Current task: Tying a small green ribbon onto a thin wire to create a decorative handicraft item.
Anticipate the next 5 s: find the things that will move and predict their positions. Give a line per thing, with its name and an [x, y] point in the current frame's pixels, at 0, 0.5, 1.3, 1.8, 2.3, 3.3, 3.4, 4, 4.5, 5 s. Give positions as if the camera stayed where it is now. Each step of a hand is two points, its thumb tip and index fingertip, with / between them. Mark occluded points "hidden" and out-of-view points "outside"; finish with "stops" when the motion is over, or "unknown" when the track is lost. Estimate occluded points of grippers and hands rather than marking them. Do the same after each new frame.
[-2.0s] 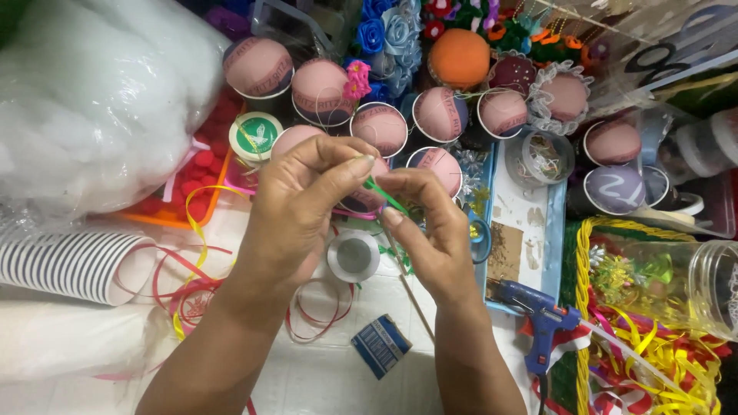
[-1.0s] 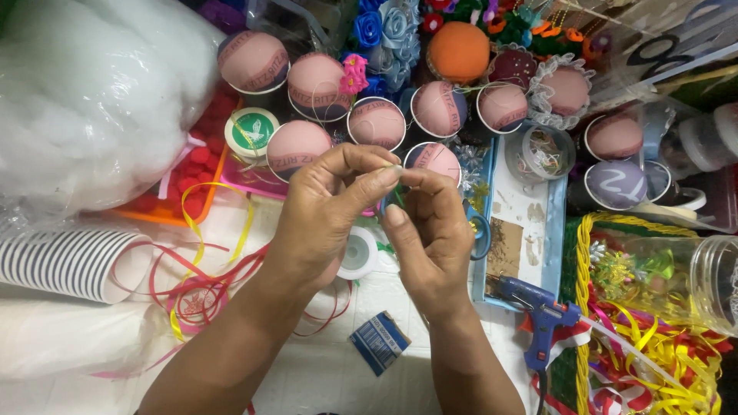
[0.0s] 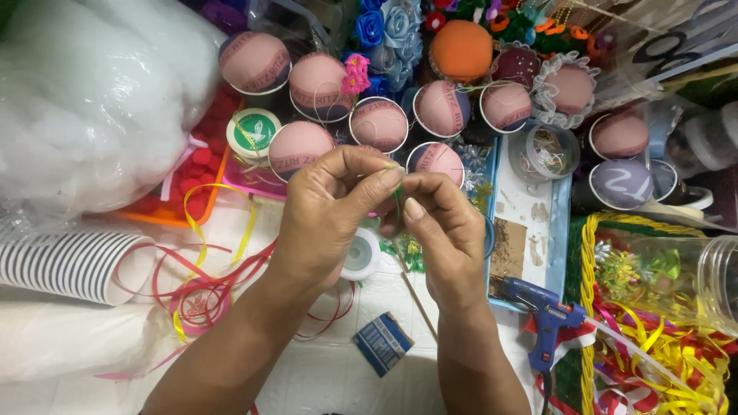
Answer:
small green ribbon: [397, 187] [405, 187] [420, 187] [409, 189] [405, 185] [419, 202] [421, 204] [420, 196] [434, 228] [422, 220]
left hand: [395, 175]/[385, 174] [407, 188]/[400, 187] [423, 202]/[425, 185] [417, 195]/[419, 190] [410, 191]/[409, 191] [415, 193]/[433, 186] [412, 194]/[430, 190] [399, 201]/[413, 190] [418, 233]/[427, 229] [415, 227]/[422, 219]
right hand: [409, 206]/[399, 190] [406, 209]/[398, 208] [422, 205]/[421, 215] [424, 210]/[407, 199] [411, 211]/[406, 203] [434, 219]/[419, 220] [435, 220]/[420, 223] [440, 201]/[434, 187] [445, 206]/[431, 208] [424, 219]/[425, 214]

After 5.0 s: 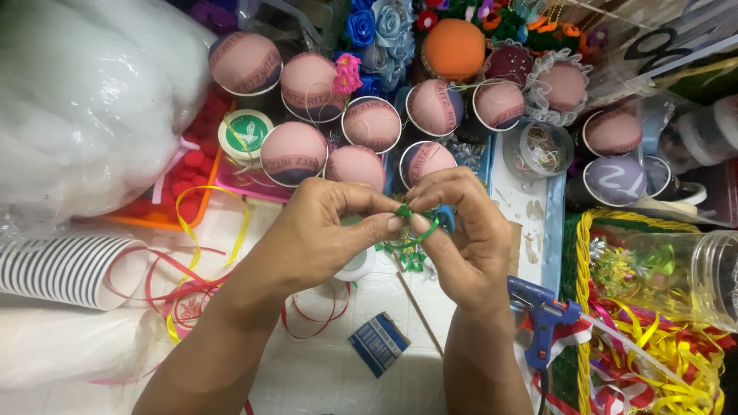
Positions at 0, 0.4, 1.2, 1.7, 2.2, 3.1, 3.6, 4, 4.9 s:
small green ribbon: [413, 217] [413, 216] [414, 199] [413, 198] [415, 196] [422, 197] [420, 200] [421, 203] [415, 206]
left hand: [406, 224]/[413, 217] [407, 223]/[415, 221] [394, 183]/[410, 183] [392, 180]/[408, 176] [405, 189]/[416, 183] [408, 207]/[421, 194] [417, 209]/[427, 210] [422, 220]/[436, 208] [415, 217]/[420, 229]
right hand: [414, 216]/[415, 211] [414, 210]/[416, 212] [431, 209]/[422, 201] [432, 211]/[414, 223] [417, 209]/[404, 215] [421, 200]/[425, 188] [423, 204]/[428, 196] [426, 204]/[433, 196] [427, 205]/[413, 190]

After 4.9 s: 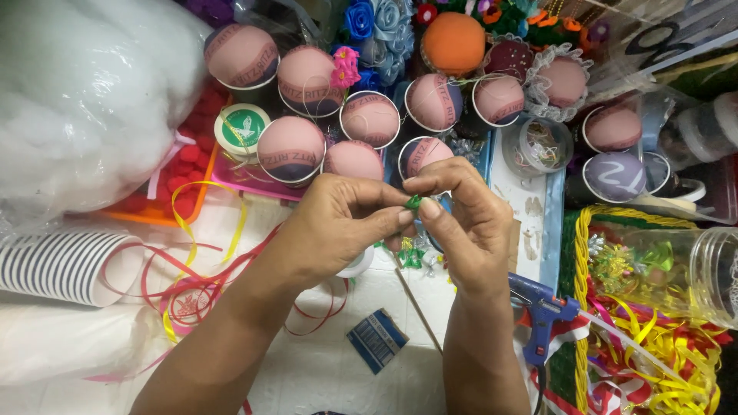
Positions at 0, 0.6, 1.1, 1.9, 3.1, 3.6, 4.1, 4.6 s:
small green ribbon: [414, 203] [427, 208] [445, 195] [433, 213] [422, 211] [419, 222] [430, 213] [418, 226]
left hand: [413, 213]/[418, 226] [410, 228]/[424, 215] [388, 209]/[392, 220] [416, 215]/[425, 214] [418, 225]/[422, 232] [420, 233]/[423, 236] [403, 230]/[417, 218] [422, 238]/[427, 225]
right hand: [425, 202]/[412, 186] [448, 189]/[436, 191] [470, 182]/[459, 184] [451, 200]/[440, 200] [439, 210]/[414, 200] [426, 211]/[424, 217] [452, 198]/[445, 204] [420, 211]/[422, 218]

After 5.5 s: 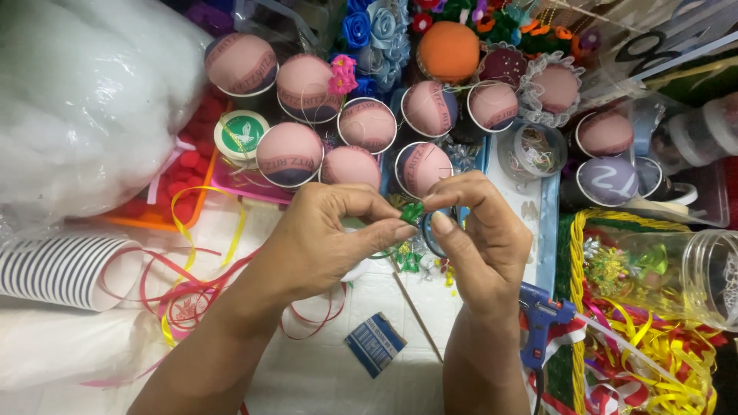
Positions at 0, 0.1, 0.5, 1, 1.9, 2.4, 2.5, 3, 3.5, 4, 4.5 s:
left hand: [414, 230]/[406, 238] [417, 233]/[410, 239] [414, 227]/[409, 236] [414, 229]/[408, 235] [410, 225]/[408, 232] [410, 225]/[406, 233] [410, 223]/[406, 232] [413, 228]/[408, 233] [409, 221]/[405, 227] [408, 227]/[404, 232] [404, 229]/[411, 212]
right hand: [440, 216]/[430, 205] [433, 218]/[430, 210] [429, 231]/[424, 227] [426, 218]/[424, 213] [424, 218]/[427, 216] [429, 216]/[425, 212] [428, 217]/[424, 213] [428, 214]/[426, 211] [420, 214]/[417, 209] [414, 217]/[413, 213] [422, 202]/[422, 213]

